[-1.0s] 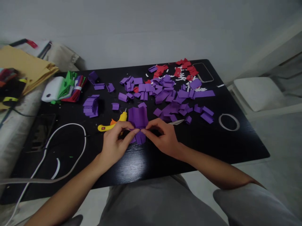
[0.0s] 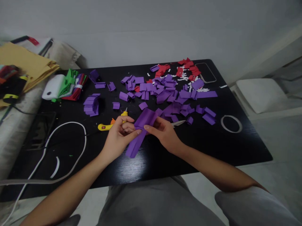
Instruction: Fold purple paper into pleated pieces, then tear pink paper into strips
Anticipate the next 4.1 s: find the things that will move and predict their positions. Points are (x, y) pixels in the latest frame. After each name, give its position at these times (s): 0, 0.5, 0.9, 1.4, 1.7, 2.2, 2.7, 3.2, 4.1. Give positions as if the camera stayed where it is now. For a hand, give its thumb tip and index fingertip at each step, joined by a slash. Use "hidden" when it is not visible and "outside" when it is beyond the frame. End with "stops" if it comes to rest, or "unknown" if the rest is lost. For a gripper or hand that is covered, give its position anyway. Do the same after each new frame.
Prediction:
left hand: (142, 130)/(133, 122) (143, 132)/(135, 126) (143, 133)/(137, 125) (143, 132)/(137, 124) (142, 130)/(136, 123) (142, 130)/(135, 124) (141, 129)/(135, 121) (142, 130)/(137, 122) (143, 130)/(140, 133)
right hand: (143, 127)/(144, 122) (143, 128)/(144, 123) (142, 128)/(144, 124) (140, 132)/(142, 126) (140, 132)/(141, 127) (141, 132)/(145, 123) (141, 131)/(146, 123) (140, 130)/(145, 130) (141, 130)/(143, 131)

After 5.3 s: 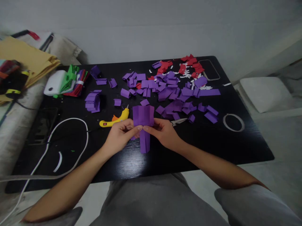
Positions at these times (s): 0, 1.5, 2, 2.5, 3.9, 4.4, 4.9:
creased purple paper strip: (144, 124) (144, 125) (144, 124) (144, 123) (144, 125) (139, 129) (145, 125)
left hand: (145, 128)/(139, 133) (143, 128)/(138, 131) (143, 126)/(138, 130) (140, 126)/(137, 131) (139, 124)/(136, 131) (141, 127)/(138, 131) (142, 130)/(140, 129)
right hand: (142, 128)/(142, 127) (141, 129)/(139, 127) (142, 128)/(141, 127) (143, 128)/(143, 127) (142, 128)/(143, 128) (146, 127)/(144, 126) (143, 127)/(148, 122)

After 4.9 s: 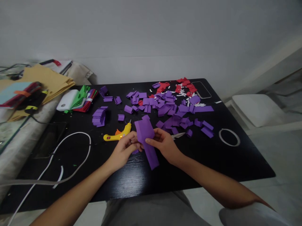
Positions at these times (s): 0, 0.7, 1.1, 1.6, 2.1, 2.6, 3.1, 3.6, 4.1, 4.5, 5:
creased purple paper strip: (147, 139) (141, 147) (145, 149) (143, 149) (142, 150) (142, 151) (142, 147) (140, 138) (145, 138) (143, 143) (143, 146)
left hand: (144, 144)/(142, 143) (141, 146)/(139, 149) (141, 147)/(141, 147) (141, 147)/(141, 145) (138, 150)/(141, 150) (141, 149)/(142, 150) (138, 145)/(138, 148) (136, 136)/(136, 139) (147, 145)/(143, 144) (140, 139)/(138, 136) (137, 138)/(138, 138)
right hand: (145, 141)/(149, 136) (146, 145)/(146, 138) (146, 146)/(146, 142) (147, 144)/(146, 141) (143, 151)/(143, 146) (143, 149)/(143, 147) (150, 137)/(151, 137) (145, 143)/(147, 133) (145, 143)/(147, 138) (145, 145)/(147, 139) (146, 144)/(147, 142)

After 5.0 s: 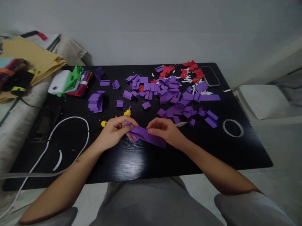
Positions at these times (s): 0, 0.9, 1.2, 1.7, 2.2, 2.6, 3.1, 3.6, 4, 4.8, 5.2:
left hand: (136, 126)/(138, 125) (141, 134)/(140, 135) (129, 119)/(127, 122) (144, 130)/(140, 129) (141, 128)/(142, 127) (139, 128)/(142, 130) (144, 129)/(143, 130) (145, 130)/(144, 131) (143, 128)/(142, 130) (143, 127)/(142, 129) (141, 122)/(141, 128)
right hand: (146, 131)/(147, 129) (142, 138)/(141, 137) (144, 133)/(145, 133) (145, 130)/(150, 126) (145, 130)/(147, 127) (145, 130)/(145, 125) (144, 132)/(145, 128) (145, 130)/(145, 129) (145, 129)/(146, 129) (145, 128)/(146, 128) (145, 132)/(144, 126)

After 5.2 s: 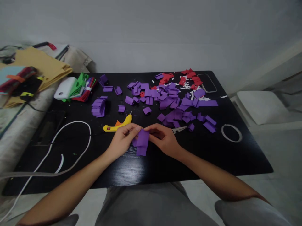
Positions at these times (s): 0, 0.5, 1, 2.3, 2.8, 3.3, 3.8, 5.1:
creased purple paper strip: (142, 141) (148, 138) (144, 138) (149, 143) (151, 144) (146, 141) (144, 144) (144, 153)
left hand: (142, 127)/(142, 132) (145, 136)/(141, 130) (143, 133)/(139, 129) (142, 139)/(149, 135) (142, 147)/(149, 148) (144, 132)/(142, 132) (143, 132)/(144, 131) (140, 142)/(147, 142)
right hand: (146, 136)/(144, 131) (146, 131)/(148, 129) (145, 137)/(148, 127) (150, 131)/(152, 129) (151, 133)/(147, 132) (147, 137)/(146, 129) (146, 137)/(145, 132) (145, 141)/(145, 138)

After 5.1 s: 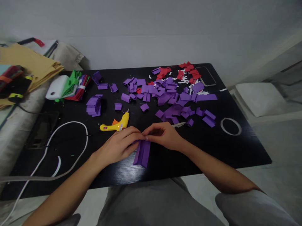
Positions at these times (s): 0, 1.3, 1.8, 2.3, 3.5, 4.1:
creased purple paper strip: (143, 151) (145, 149) (145, 146) (144, 142) (144, 146) (146, 147)
left hand: (138, 141)/(145, 140) (139, 138)/(143, 136) (137, 135)/(142, 135) (137, 135)/(141, 133) (139, 142)/(144, 139) (140, 144)/(142, 141)
right hand: (143, 139)/(143, 136) (144, 136)/(144, 130) (144, 134)/(145, 129) (143, 135)/(145, 130) (144, 140)/(144, 134) (142, 141)/(142, 139)

